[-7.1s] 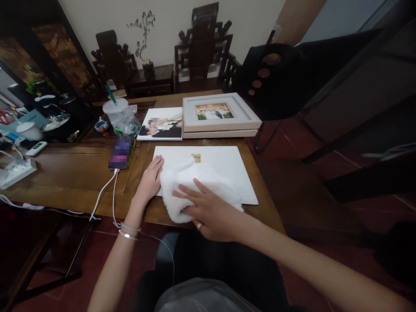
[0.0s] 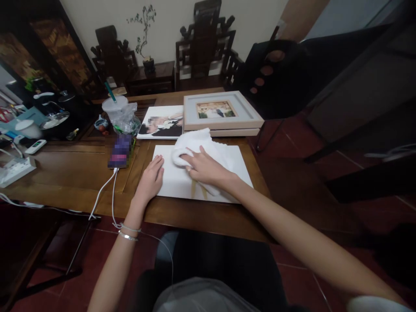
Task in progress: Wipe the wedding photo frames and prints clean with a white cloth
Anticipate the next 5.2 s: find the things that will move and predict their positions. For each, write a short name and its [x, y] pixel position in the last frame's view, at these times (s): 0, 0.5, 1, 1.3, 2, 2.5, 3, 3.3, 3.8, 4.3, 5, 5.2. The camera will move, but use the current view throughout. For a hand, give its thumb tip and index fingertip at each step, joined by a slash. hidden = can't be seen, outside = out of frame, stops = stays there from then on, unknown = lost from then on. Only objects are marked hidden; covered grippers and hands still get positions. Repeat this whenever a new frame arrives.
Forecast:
white cloth: [200, 150] [182, 183] [171, 144] [190, 143] [236, 175] [225, 143] [244, 196] [228, 145] [243, 194] [239, 180] [234, 164] [224, 145]
left hand: [163, 169]/[166, 159] [151, 161]/[161, 156] [164, 171]/[166, 161] stops
right hand: [188, 167]/[178, 161] [187, 211]/[178, 219] [164, 150]/[158, 154] [189, 143]/[187, 149] [247, 183]/[236, 185] [229, 148]/[228, 153] [256, 209]/[243, 210] [235, 146]/[236, 151] [251, 215]/[243, 220] unknown

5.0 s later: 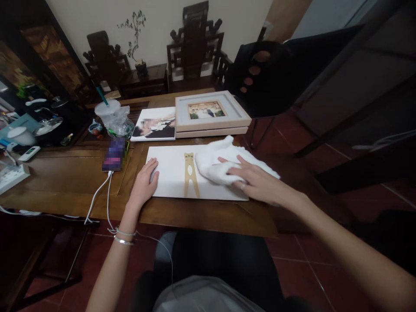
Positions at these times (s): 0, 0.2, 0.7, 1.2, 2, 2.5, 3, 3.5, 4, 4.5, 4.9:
white cloth: [224, 162] [215, 144] [233, 196] [208, 148] [199, 148] [188, 185] [172, 163] [191, 153] [170, 146] [198, 150] [223, 155]
left hand: [158, 172]/[161, 162] [158, 172]/[161, 162] [158, 172]/[161, 162] [158, 172]/[161, 162] [158, 172]/[161, 161] [158, 172]/[162, 162] [141, 161]/[149, 154] [158, 171]/[160, 161] stops
right hand: [233, 181]/[222, 181] [214, 152]/[206, 154] [241, 219]/[229, 221] [197, 164]/[187, 161] [188, 168]/[177, 164] [199, 212]/[184, 215] [168, 189]/[159, 186] [190, 169]/[180, 172] [167, 151]/[162, 156] unknown

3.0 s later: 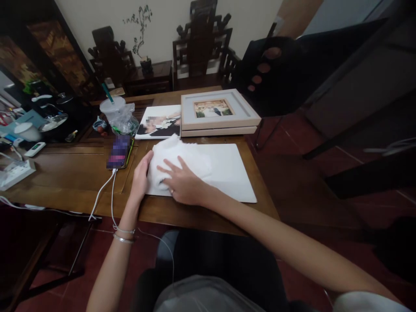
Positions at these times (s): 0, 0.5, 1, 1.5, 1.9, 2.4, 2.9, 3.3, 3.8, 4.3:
white cloth: [177, 162] [197, 151] [175, 144] [203, 149] [230, 154] [233, 165] [227, 157] [230, 157] [224, 161] [210, 179]
left hand: [145, 159]/[153, 152] [162, 169]/[164, 159] stops
right hand: [171, 188]/[163, 184] [195, 168]/[185, 171] [172, 149]/[166, 155] unknown

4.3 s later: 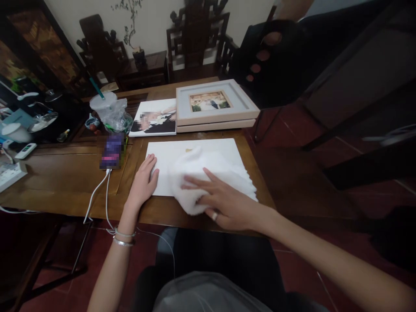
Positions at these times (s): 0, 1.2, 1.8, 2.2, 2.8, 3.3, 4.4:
white cloth: [207, 178] [193, 150] [187, 183] [188, 147] [186, 158] [182, 143] [245, 175]
left hand: [158, 170]/[159, 158] [158, 169]/[160, 156] [157, 170]/[160, 156] [155, 166]/[157, 154] [157, 168]/[160, 157] [158, 170]/[160, 159] [138, 163]/[143, 158]
right hand: [210, 207]/[192, 210] [198, 164]/[190, 171] [192, 207]/[180, 211] [170, 166]/[165, 160] [190, 174]/[184, 180] [177, 150]/[169, 155] [239, 202]/[224, 200]

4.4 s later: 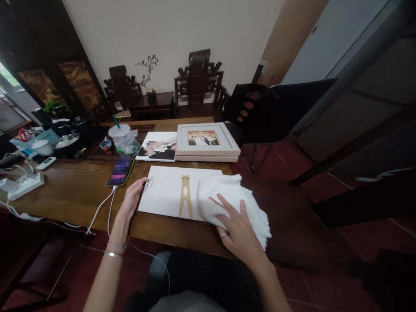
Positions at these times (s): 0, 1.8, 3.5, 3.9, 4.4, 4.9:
white cloth: [231, 204] [285, 267] [233, 208] stops
large dark wedding print with white back: [187, 193] [258, 165] [148, 199] [144, 183] [149, 160] [157, 155]
small white wedding couple print: [158, 146] [158, 146] [158, 145] [150, 136] [150, 136] [156, 138]
left hand: [143, 183]/[148, 179] [182, 254]/[175, 220] [130, 224]/[124, 213] [130, 199]/[127, 194] [146, 167]/[140, 160] [157, 156]/[157, 158]
right hand: [224, 227]/[213, 224] [269, 217]/[273, 203] [158, 159]/[157, 153] [155, 142]/[156, 140] [157, 142]/[157, 140] [158, 147]/[157, 141]

